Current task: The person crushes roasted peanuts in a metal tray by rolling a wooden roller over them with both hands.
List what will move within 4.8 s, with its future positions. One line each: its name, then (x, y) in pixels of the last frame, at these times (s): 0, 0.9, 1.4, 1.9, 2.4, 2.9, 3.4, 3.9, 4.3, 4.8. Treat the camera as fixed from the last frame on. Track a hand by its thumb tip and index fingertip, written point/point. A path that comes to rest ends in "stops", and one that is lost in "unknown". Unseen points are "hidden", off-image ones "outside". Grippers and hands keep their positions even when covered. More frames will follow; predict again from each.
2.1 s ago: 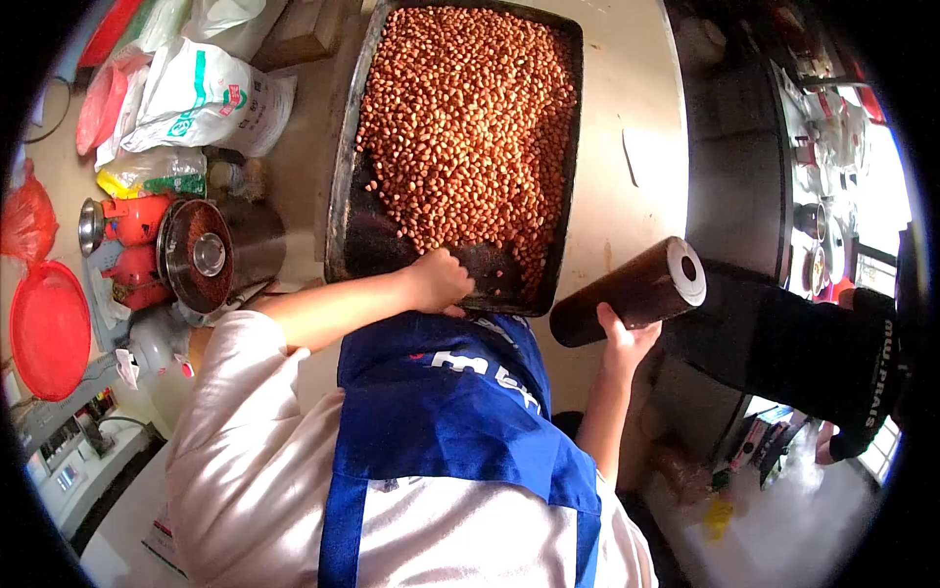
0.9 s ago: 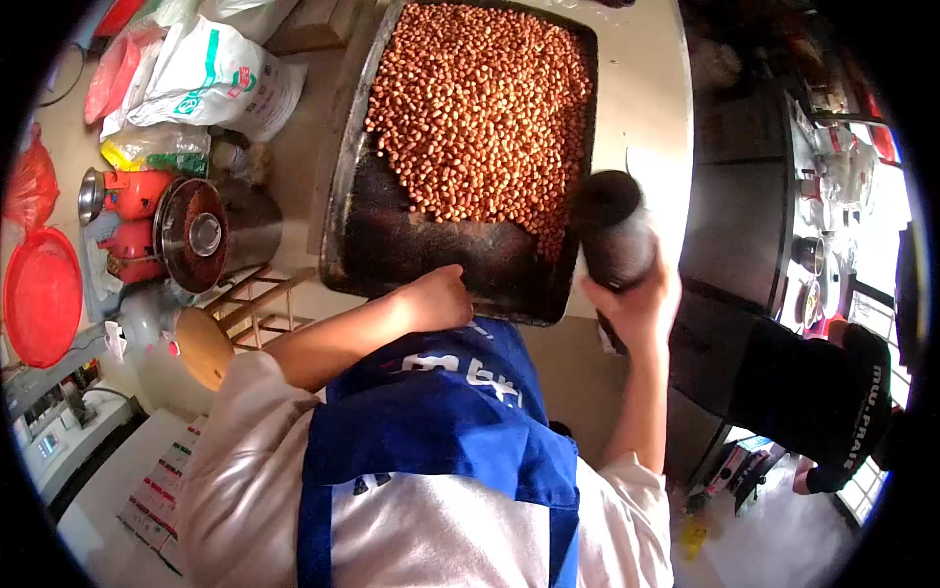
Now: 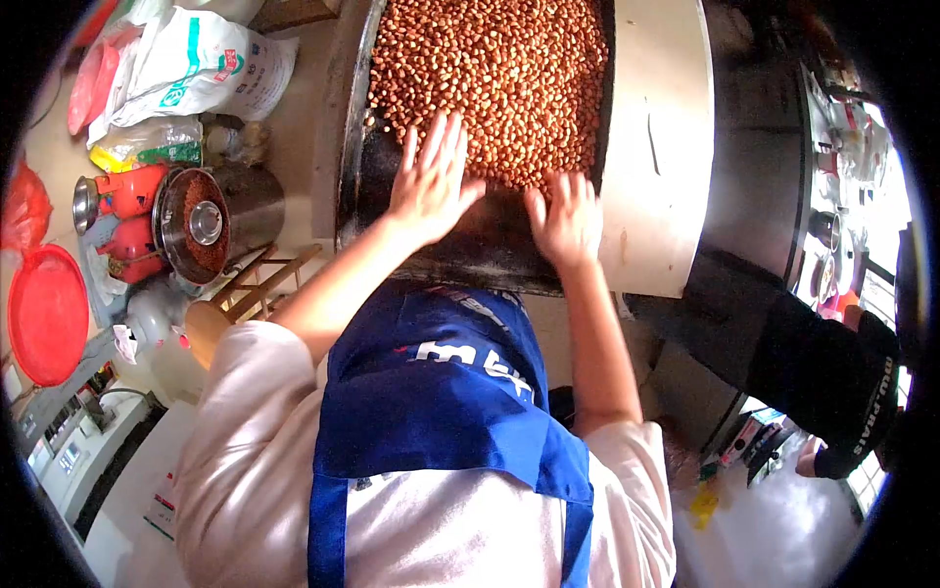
dark wooden roller: (499, 218) (508, 167) (513, 211) (517, 201) (519, 171) (519, 150) (476, 207) (437, 145) (425, 182) (420, 156)
left hand: (482, 184)/(463, 128) (497, 120)/(477, 66) (487, 246)/(494, 188) (501, 234)/(492, 166) (519, 176)/(496, 104) (517, 116)/(487, 54) (439, 236)/(461, 172) (428, 106)/(401, 55) (413, 208)/(397, 149) (416, 155)/(395, 96)
right hand: (531, 191)/(553, 178) (548, 123)/(575, 116) (530, 226)/(553, 193) (531, 217)/(557, 186) (541, 155)/(567, 142) (546, 111)/(574, 105) (496, 244)/(508, 178) (460, 103)/(491, 60) (440, 203)/(455, 163) (443, 165)/(469, 133)

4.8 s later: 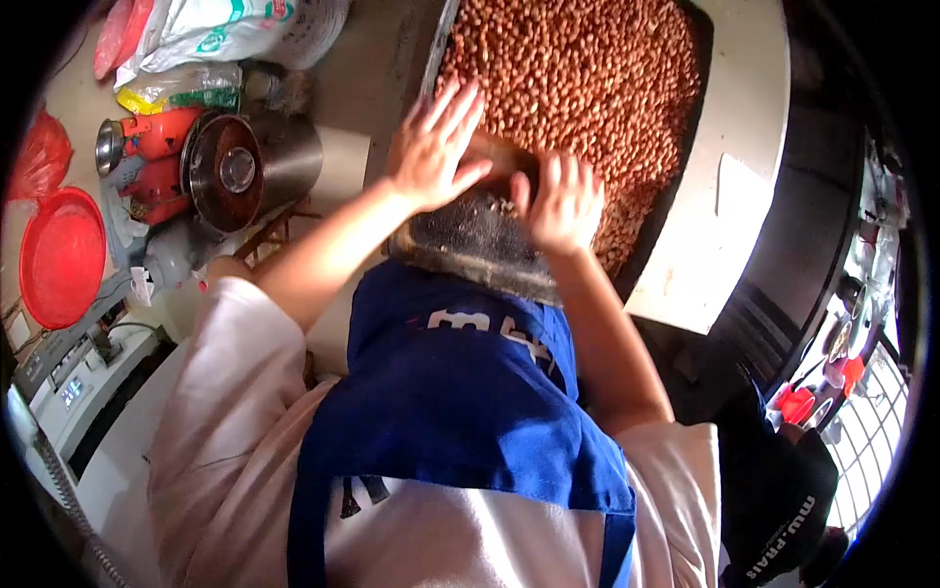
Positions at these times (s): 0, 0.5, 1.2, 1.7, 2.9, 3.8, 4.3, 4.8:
dark wooden roller: (496, 165) (512, 141) (503, 159) (514, 128) (577, 222) (606, 157) (603, 152) (571, 164)
left hand: (493, 165)/(479, 95) (515, 115)/(498, 32) (487, 188)/(478, 118) (515, 115)/(499, 40) (545, 258)/(565, 201) (611, 118)/(583, 46) (614, 114)/(593, 42) (525, 178)/(564, 123)
right hand: (518, 177)/(551, 149) (551, 108)/(588, 102) (515, 183)/(548, 149) (548, 111)/(579, 102) (590, 255)/(624, 218) (634, 114)/(665, 107) (628, 120)/(656, 113) (590, 200)/(610, 143)

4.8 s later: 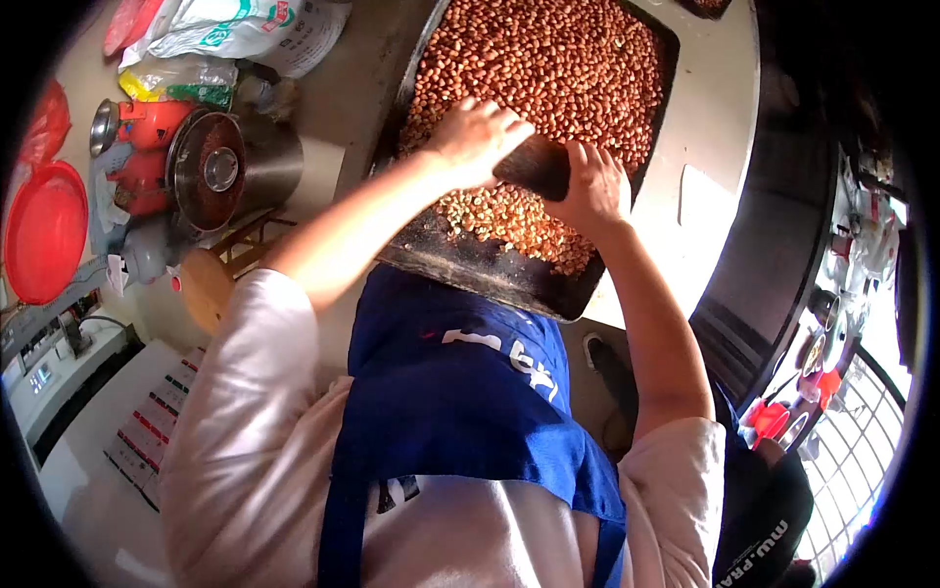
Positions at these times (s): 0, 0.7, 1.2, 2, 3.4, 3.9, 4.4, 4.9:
dark wooden roller: (532, 163) (510, 208) (522, 245) (526, 244) (532, 213) (566, 151) (552, 188) (545, 206)
left hand: (488, 176)/(526, 125) (465, 224)/(501, 168) (478, 259)/(516, 209) (476, 268)/(502, 218) (487, 231)/(523, 176) (576, 93)/(540, 39) (538, 211)/(539, 148) (521, 250)/(530, 189)
right hand: (549, 198)/(569, 144) (527, 246)/(546, 194) (531, 283)/(554, 226) (565, 231)/(580, 194) (551, 247)/(570, 199) (596, 108)/(633, 87) (567, 194)/(588, 176) (556, 227)/(582, 201)

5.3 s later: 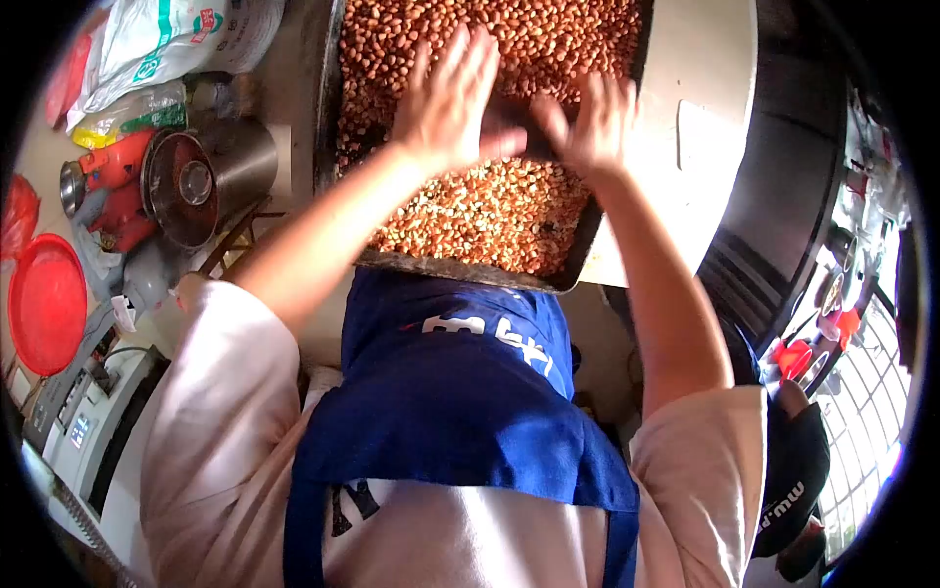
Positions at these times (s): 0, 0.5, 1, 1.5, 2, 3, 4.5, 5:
dark wooden roller: (519, 128) (427, 163) (417, 106) (419, 76) (423, 95) (425, 112) (516, 155) (534, 107)
left hand: (526, 139)/(501, 47) (398, 201)/(390, 147) (416, 67)/outside (397, 5)/outside (400, 57)/outside (389, 139)/(396, 72) (494, 222)/(486, 148) (541, 91)/(505, 6)
right hand: (534, 100)/(585, 78) (466, 197)/(462, 146) (456, 69)/(497, 23) (468, 11)/outside (455, 49)/(500, 38) (457, 142)/(470, 76) (532, 190)/(563, 149) (565, 59)/(607, 33)

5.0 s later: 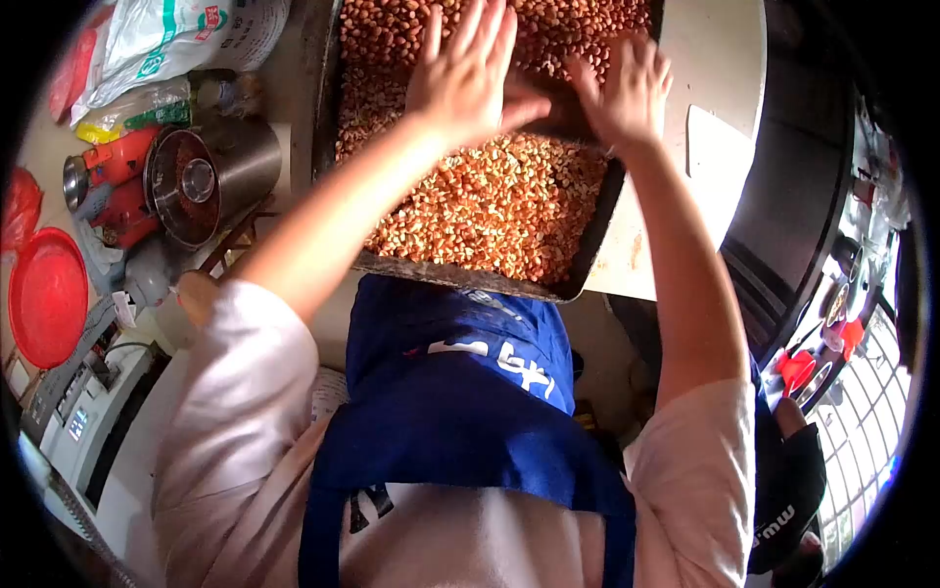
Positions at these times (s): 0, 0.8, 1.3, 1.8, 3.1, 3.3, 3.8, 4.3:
dark wooden roller: (540, 109) (525, 152) (515, 175) (501, 186) (510, 181) (516, 165) (523, 161) (534, 108)
left hand: (547, 92)/(511, 2) (504, 224)/(508, 155) (466, 202)/(491, 133) (472, 231)/(465, 161) (479, 227)/(477, 151) (490, 216)/(489, 142) (499, 215)/(495, 134) (535, 93)/(497, 2)
right hand: (572, 59)/(616, 34) (545, 193)/(585, 158) (551, 38)/(580, 1) (517, 230)/(545, 175) (524, 224)/(561, 172) (533, 192)/(574, 146) (543, 193)/(573, 148) (567, 71)/(608, 64)

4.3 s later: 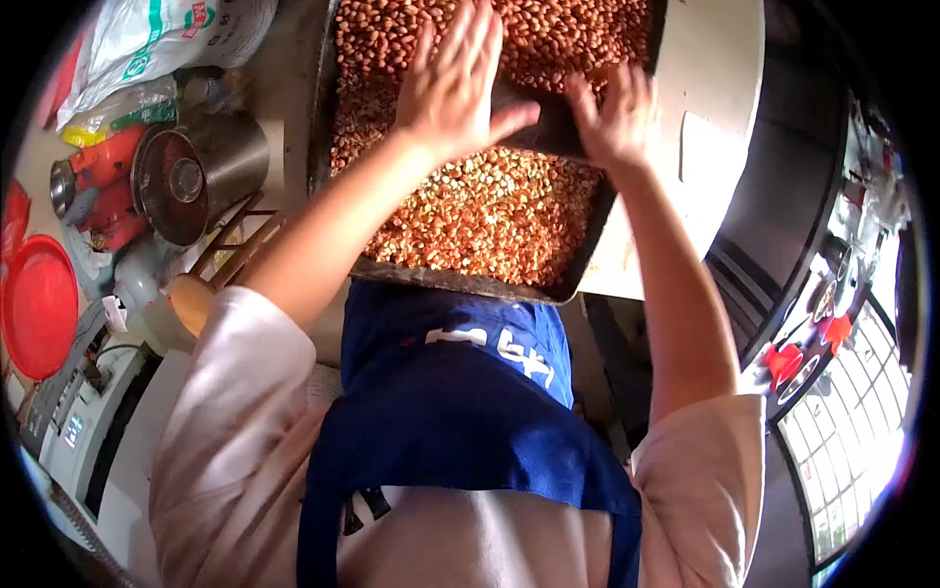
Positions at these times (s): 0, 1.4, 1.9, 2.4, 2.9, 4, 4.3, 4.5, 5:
dark wooden roller: (535, 121) (536, 151) (425, 124) (421, 144) (440, 92) (541, 117) (542, 96) (528, 160) (537, 143)
left hand: (538, 109)/(503, 12) (502, 189)/(515, 122) (406, 166)/(380, 91) (402, 187)/(376, 114) (436, 100)/(402, 6) (530, 127)/(523, 55) (548, 84)/outside (500, 225)/(500, 154) (524, 193)/(509, 108)
right hand: (567, 81)/(608, 74) (539, 178)/(583, 121) (449, 163)/(468, 102) (441, 182)/(467, 118) (474, 69)/(533, 41) (558, 124)/(598, 82) (556, 67)/(620, 42) (545, 187)/(587, 154) (551, 162)/(590, 119)

